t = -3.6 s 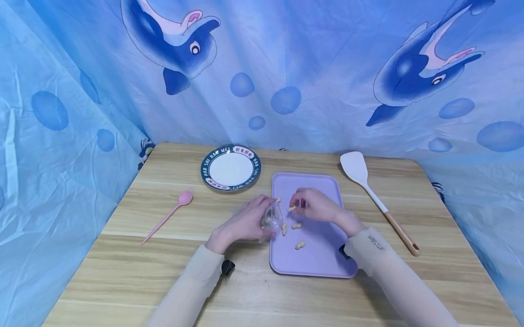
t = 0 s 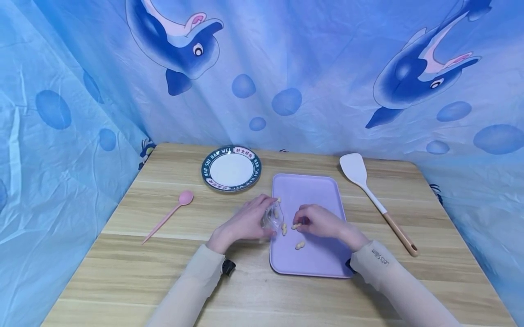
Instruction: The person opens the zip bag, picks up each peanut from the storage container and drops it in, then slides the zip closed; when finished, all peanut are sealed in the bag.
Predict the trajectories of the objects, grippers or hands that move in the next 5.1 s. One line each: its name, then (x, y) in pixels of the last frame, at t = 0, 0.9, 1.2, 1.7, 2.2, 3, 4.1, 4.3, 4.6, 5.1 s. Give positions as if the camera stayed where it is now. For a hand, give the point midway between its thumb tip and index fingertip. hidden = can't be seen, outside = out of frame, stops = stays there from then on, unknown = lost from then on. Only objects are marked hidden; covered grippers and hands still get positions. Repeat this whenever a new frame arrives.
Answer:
peanut in shell: (296, 226) (286, 209) (280, 213) hidden hidden hidden hidden hidden hidden hidden
peanut in shell: (300, 245) (300, 245) (300, 245) (300, 245) (300, 245) (300, 245) (299, 231) (293, 224) (285, 216) (275, 218)
right hand: (291, 230) (282, 214) (277, 217) (273, 221) (276, 219) (295, 242) (294, 236) (290, 228) (281, 219) (272, 218)

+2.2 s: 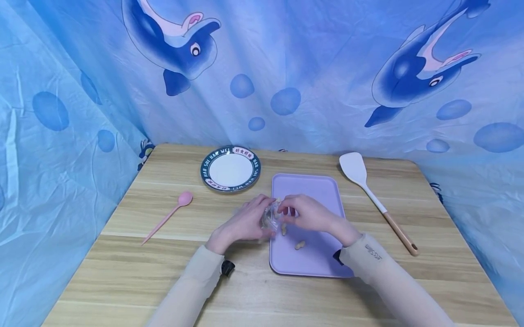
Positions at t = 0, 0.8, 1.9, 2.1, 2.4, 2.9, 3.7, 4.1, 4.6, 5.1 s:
peanut in shell: (300, 245) (300, 245) (298, 231) (292, 224) (284, 216) (274, 218) hidden hidden hidden hidden
right hand: (275, 219) (294, 242) (294, 236) (290, 228) (280, 219) (272, 218) (274, 216) (278, 208) (279, 200) (273, 202)

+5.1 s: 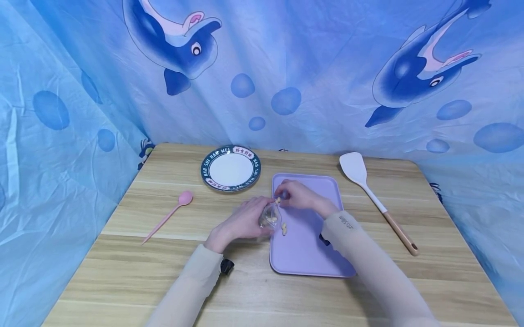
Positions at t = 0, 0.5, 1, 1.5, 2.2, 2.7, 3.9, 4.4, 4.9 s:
right hand: (273, 202) (273, 204) (279, 200) (272, 212) (271, 214) (274, 213) (278, 231) stops

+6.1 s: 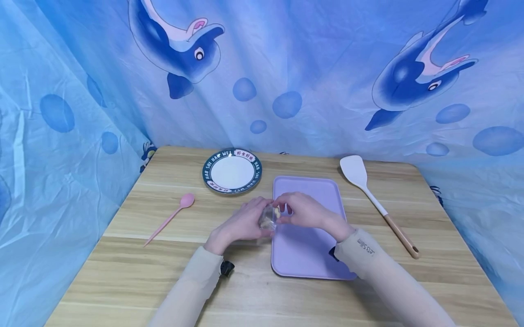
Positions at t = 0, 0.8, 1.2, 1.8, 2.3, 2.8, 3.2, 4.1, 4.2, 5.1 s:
peanut in shell: hidden hidden (277, 215) (277, 215) (277, 215) (282, 211) (286, 206) (274, 213) (274, 213) hidden
right hand: (270, 216) (274, 213) (275, 210) (271, 217) (271, 218) (276, 216) (280, 209) (269, 216) stops

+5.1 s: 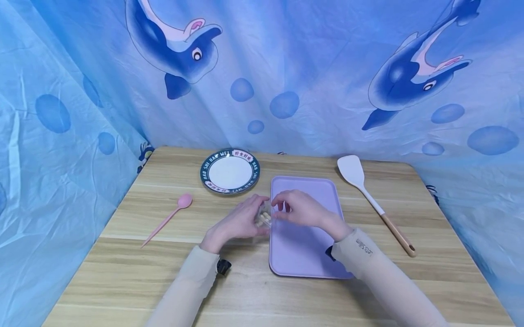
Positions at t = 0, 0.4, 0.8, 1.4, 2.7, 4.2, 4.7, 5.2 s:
clear plastic zip bag: (264, 216) (264, 213) (265, 210) (265, 208) (258, 224) stops
left hand: (265, 217) (265, 211) (265, 207) (265, 205) (259, 208) (258, 204) stops

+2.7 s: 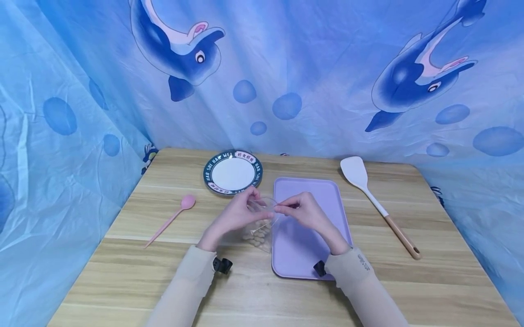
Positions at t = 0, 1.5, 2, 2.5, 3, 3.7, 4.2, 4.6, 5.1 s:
left hand: (262, 210) (261, 206) (262, 208) (262, 205) (262, 207) (262, 207) (251, 207) (247, 205) (244, 206)

